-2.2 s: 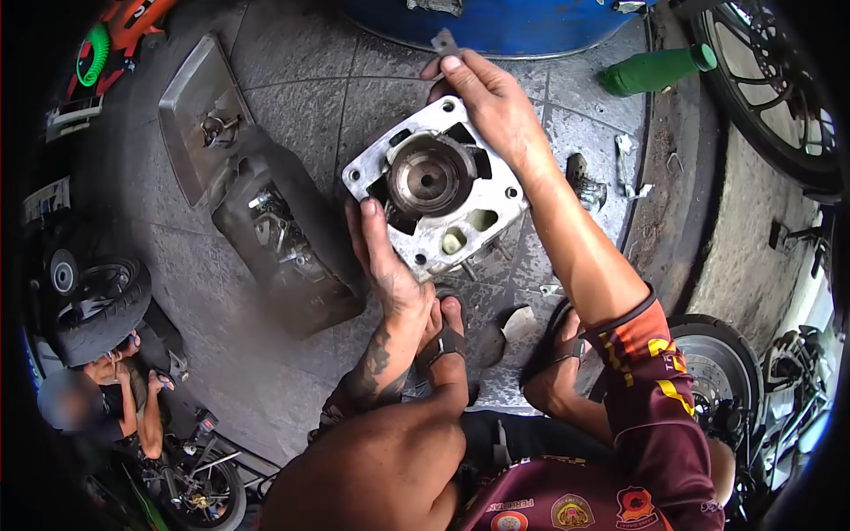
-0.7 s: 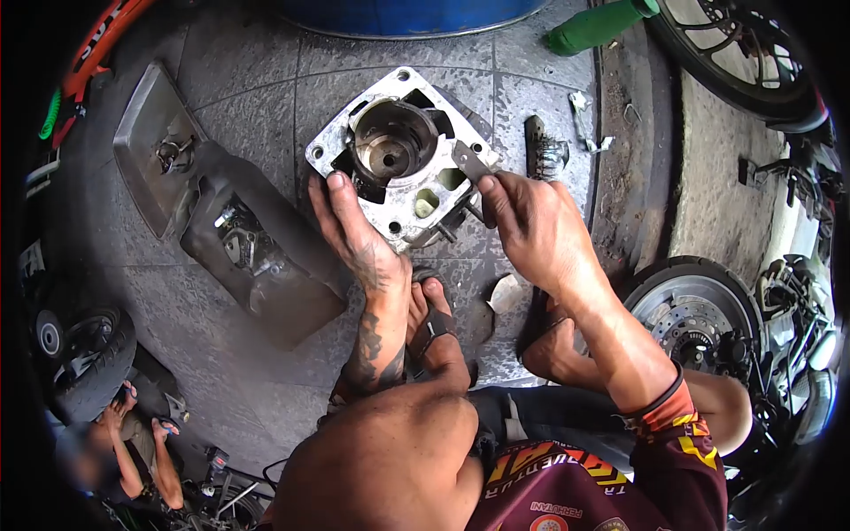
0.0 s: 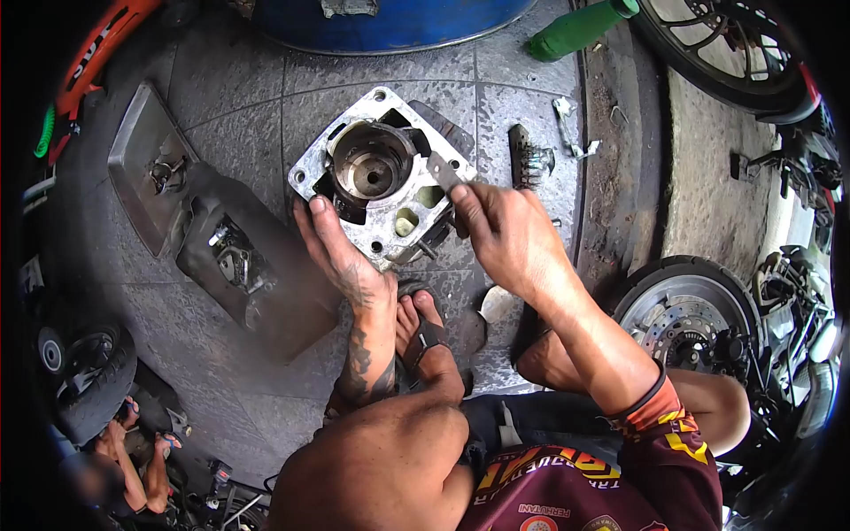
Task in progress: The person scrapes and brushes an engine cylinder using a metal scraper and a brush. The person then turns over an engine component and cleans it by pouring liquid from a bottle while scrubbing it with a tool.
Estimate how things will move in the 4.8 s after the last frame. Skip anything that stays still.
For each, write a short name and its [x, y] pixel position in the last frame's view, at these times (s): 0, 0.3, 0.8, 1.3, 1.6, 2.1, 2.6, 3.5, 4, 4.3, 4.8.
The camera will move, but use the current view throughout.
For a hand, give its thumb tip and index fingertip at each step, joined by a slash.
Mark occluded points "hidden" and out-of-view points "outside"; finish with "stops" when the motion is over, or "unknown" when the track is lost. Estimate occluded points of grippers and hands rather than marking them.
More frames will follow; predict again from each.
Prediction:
flat metal scraper blade: [446, 174] [440, 176] [433, 186] [442, 163] [441, 164] [452, 174] [457, 163] [436, 199] [435, 210] [430, 215] [444, 210]
left hand: [309, 198]/[308, 188] [311, 201]/[310, 184] [308, 202]/[312, 182] [316, 199]/[308, 185] [318, 201]/[303, 193] [315, 199]/[309, 185] [315, 201]/[308, 184] [314, 200]/[307, 186] [317, 200]/[304, 190] [327, 207]/[303, 180] [310, 200]/[312, 182]
right hand: [459, 191]/[468, 212] [459, 187]/[469, 211] [454, 193]/[472, 223] [456, 182]/[476, 215] [456, 184]/[476, 217] [474, 197]/[476, 213] [472, 187]/[481, 218] [457, 224]/[467, 241] [453, 231]/[466, 247] [454, 237]/[469, 252] [464, 236]/[474, 253]

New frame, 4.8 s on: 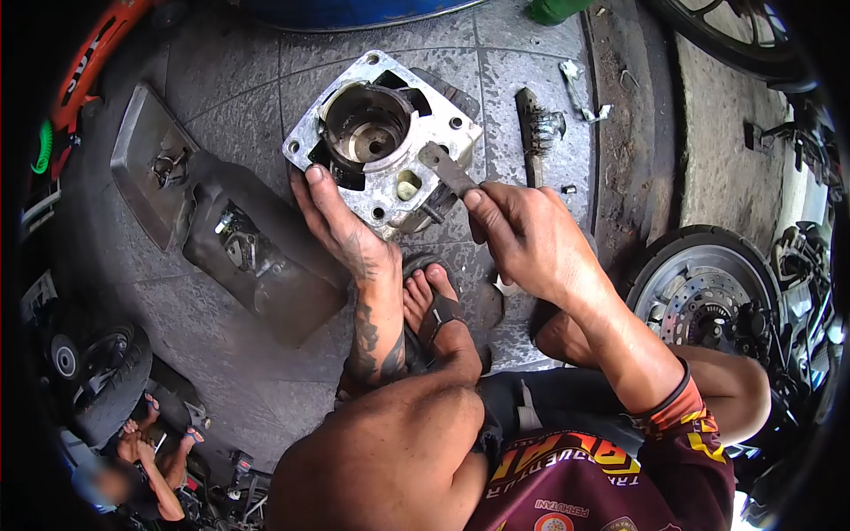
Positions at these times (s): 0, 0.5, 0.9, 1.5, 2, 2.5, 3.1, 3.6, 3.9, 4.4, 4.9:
flat metal scraper blade: [449, 171] [466, 143] [470, 135] [466, 141] [459, 130] [460, 125] [446, 138] [437, 141] [438, 142] [464, 140] [439, 144]
left hand: [306, 170]/[310, 155] [284, 136]/[267, 115] [298, 126]/[306, 104] [296, 127]/[305, 108] stops
right hand: [472, 198]/[484, 217] [481, 157]/[499, 158] [484, 148]/[498, 154] [478, 154]/[494, 158] [471, 145]/[486, 157] [473, 137]/[494, 151] [455, 150]/[478, 169] [446, 156]/[476, 181] [446, 158]/[472, 188] [498, 166]/[500, 157] [463, 169]/[483, 168]

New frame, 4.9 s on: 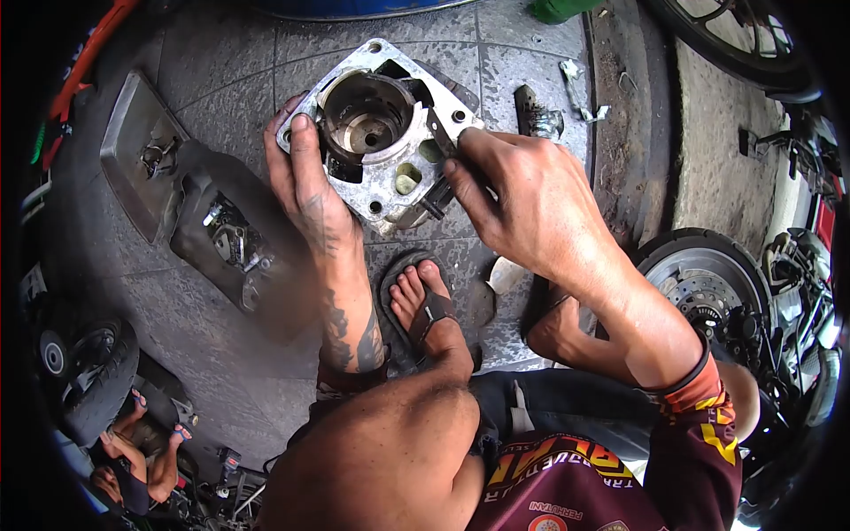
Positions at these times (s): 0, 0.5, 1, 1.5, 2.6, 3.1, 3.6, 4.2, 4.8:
flat metal scraper blade: [441, 137] [433, 136] [444, 125] [438, 126] [449, 133] [436, 190] [439, 184] [434, 173] [517, 154]
right hand: [466, 164]/[485, 163] [450, 159]/[470, 165] [457, 159]/[476, 162] [452, 158]/[472, 164] [464, 155]/[478, 178] [465, 205]/[481, 212] [466, 200]/[484, 212] [463, 188]/[482, 196] [524, 179]/[500, 210]

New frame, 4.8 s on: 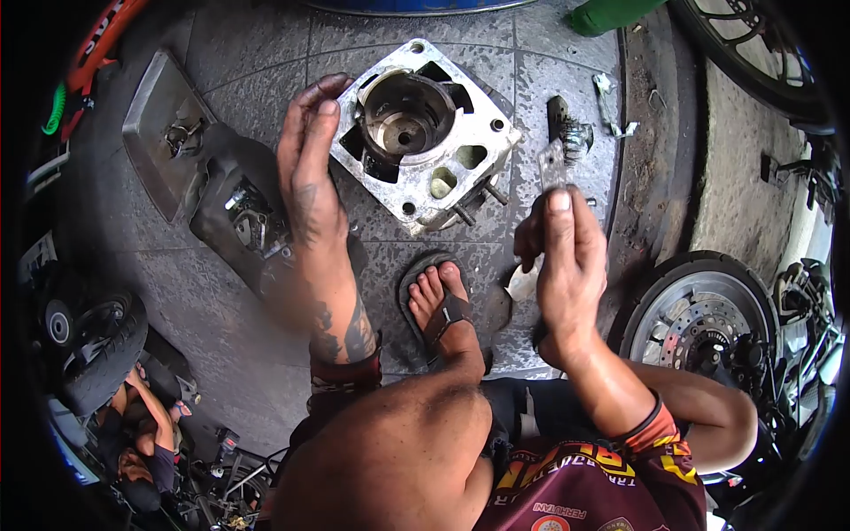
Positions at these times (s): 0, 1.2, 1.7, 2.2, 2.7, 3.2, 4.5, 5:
flat metal scraper blade: [552, 169] [503, 160] [497, 158] [491, 175] [499, 148] [486, 160] [535, 119] [516, 190]
left hand: [326, 101]/[338, 80] [327, 143]/[340, 102] [325, 142]/[341, 100] [321, 143]/[338, 102] [323, 147]/[339, 103] [325, 142]/[342, 100] [322, 143]/[339, 102] [437, 223]/[339, 152]
right hand: [558, 194]/[530, 221] [525, 173]/[553, 200] [520, 159]/[549, 174] [517, 176]/[547, 190] [522, 151]/[546, 168] [513, 159]/[539, 158] [550, 145]/[564, 168] [554, 191]/[556, 171]

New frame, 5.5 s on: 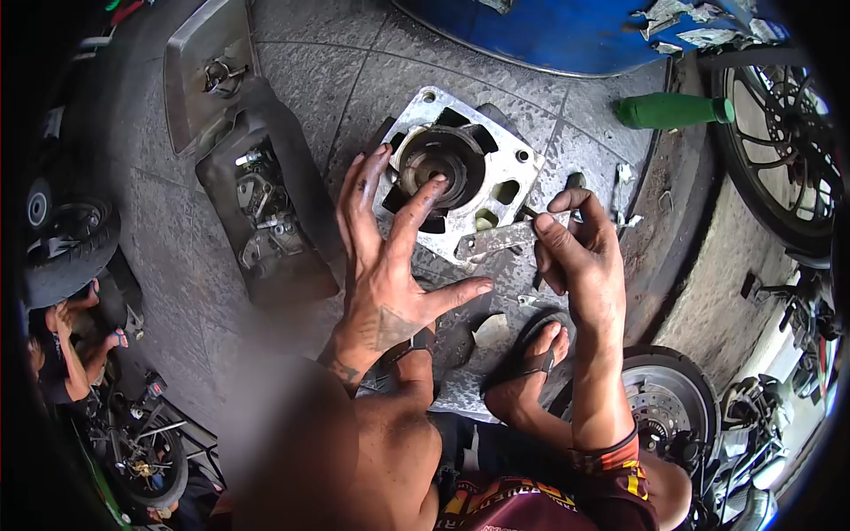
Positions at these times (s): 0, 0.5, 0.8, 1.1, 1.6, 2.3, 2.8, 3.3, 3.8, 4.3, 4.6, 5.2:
flat metal scraper blade: [502, 239] [504, 238] [494, 229] [501, 224] [503, 226] [503, 226] [501, 215] [498, 226] [505, 202] [495, 218] [504, 214] [504, 207]
left hand: [485, 281]/[446, 179] [476, 258]/[443, 195] [460, 245]/[442, 198] [467, 247]/[442, 197] [472, 250]/[448, 199] [474, 248]/[447, 204] [469, 242]/[445, 202] [472, 239]/[449, 205] [476, 234]/[446, 199] [482, 247]/[445, 201] [486, 247]/[449, 200] [487, 234]/[451, 200]
right hand: [542, 212]/[552, 205] [548, 213]/[541, 235] [535, 213]/[525, 231] [538, 207]/[527, 237] [542, 203]/[547, 238] [539, 201]/[540, 230] [538, 194]/[538, 226] [542, 198]/[543, 227] [535, 177]/[528, 216] [543, 202]/[527, 242] [533, 185]/[527, 228] [546, 178]/[539, 217]

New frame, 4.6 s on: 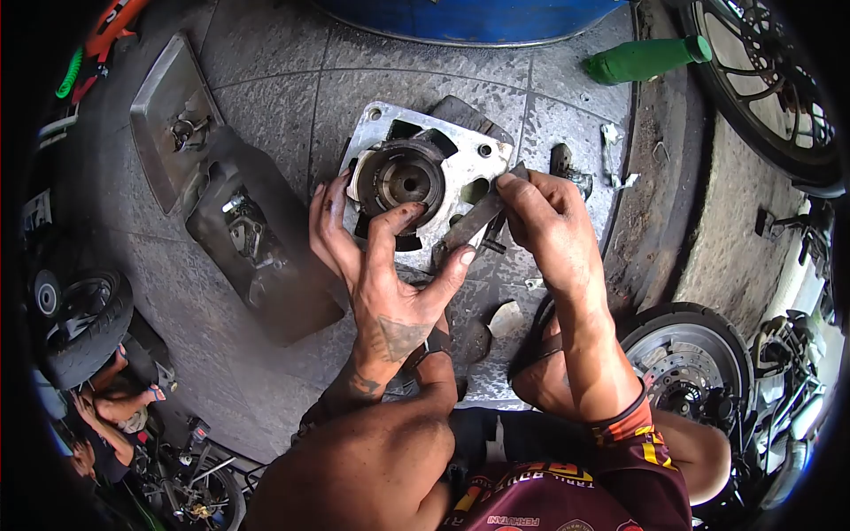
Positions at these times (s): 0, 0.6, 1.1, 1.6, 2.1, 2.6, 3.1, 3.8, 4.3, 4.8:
flat metal scraper blade: [479, 214] [477, 207] [483, 209] [489, 203] [492, 210] [497, 210] [494, 211] [500, 216] [501, 211] [492, 208]
left hand: [466, 252]/[417, 214] [465, 238]/[420, 212] [468, 235]/[420, 214] [469, 234]/[424, 211] [466, 234]/[418, 210] [470, 229]/[417, 213] [467, 233]/[417, 210] [476, 229]/[416, 218] [474, 225]/[417, 218] [468, 229]/[415, 216]
right hand: [502, 177]/[507, 221] [514, 167]/[516, 210] [519, 170]/[512, 211] [530, 169]/[519, 213] [541, 188]/[520, 226] [548, 201]/[524, 238] [542, 194]/[522, 235] [551, 211]/[531, 249] [560, 208]/[528, 239] [542, 187]/[523, 228]

